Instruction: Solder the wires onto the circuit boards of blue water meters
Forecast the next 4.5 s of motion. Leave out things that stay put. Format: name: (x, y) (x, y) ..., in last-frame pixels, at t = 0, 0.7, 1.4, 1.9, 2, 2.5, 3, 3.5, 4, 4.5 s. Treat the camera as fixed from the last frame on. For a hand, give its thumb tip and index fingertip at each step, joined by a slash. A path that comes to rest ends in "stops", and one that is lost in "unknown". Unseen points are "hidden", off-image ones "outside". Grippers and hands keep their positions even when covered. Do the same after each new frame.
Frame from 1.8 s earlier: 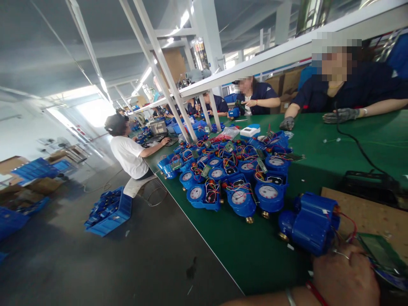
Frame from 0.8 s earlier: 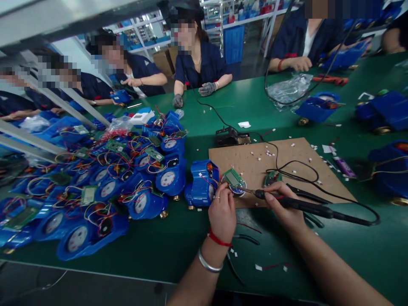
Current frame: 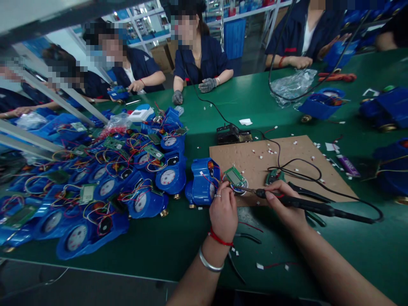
black soldering iron: (300, 203) (301, 202) (304, 201) (304, 201) (304, 201) (302, 201) (303, 201) (261, 182) (256, 187) (258, 189)
green circuit board with LCD: (234, 177) (235, 177) (234, 177) (234, 177) (234, 177) (233, 177) (233, 177) (234, 177) (238, 178) (243, 182)
left hand: (232, 194)/(235, 192) (231, 194)/(235, 194) (231, 195)/(233, 191) (233, 195)/(235, 194) (233, 195)/(236, 196) (233, 196)/(236, 197) (233, 197)/(236, 198) (234, 197)/(237, 196) (227, 201)/(227, 201) (251, 172)/(248, 156)
right hand: (266, 194)/(267, 193) (267, 192)/(268, 193) (271, 192)/(270, 192) (270, 192)/(269, 192) (269, 192)/(268, 192) (268, 193)/(268, 192) (271, 192)/(270, 191) (251, 182)/(254, 164) (248, 185)/(250, 167) (251, 185)/(253, 166)

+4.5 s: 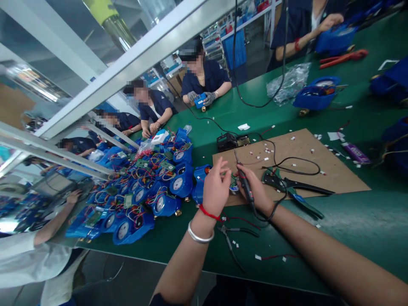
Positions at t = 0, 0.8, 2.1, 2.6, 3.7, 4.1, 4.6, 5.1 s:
black soldering iron: (246, 185) (244, 185) (244, 190) (240, 193) (240, 187) (241, 186) (279, 193) (277, 190)
left hand: (230, 171)/(227, 160) (222, 212)/(223, 206) (227, 192)/(230, 189) (226, 192)/(230, 188) (225, 192)/(229, 193) stops
right hand: (240, 183)/(238, 167) (237, 187)/(236, 168) (235, 190)/(236, 170) (238, 192)/(232, 177) (237, 185)/(232, 172) (236, 185)/(233, 171) (254, 189)/(257, 184) (252, 189)/(255, 187)

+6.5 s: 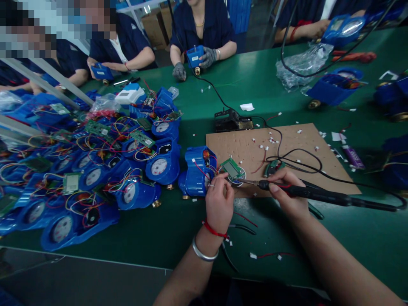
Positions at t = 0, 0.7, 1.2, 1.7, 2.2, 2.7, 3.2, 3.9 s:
right hand: (269, 185)/(271, 183) (266, 184)/(270, 183) (272, 181)/(272, 181) (267, 184)/(270, 182) (267, 183)/(270, 182) (268, 184)/(270, 182) (265, 185)/(268, 183) (277, 179)/(277, 177)

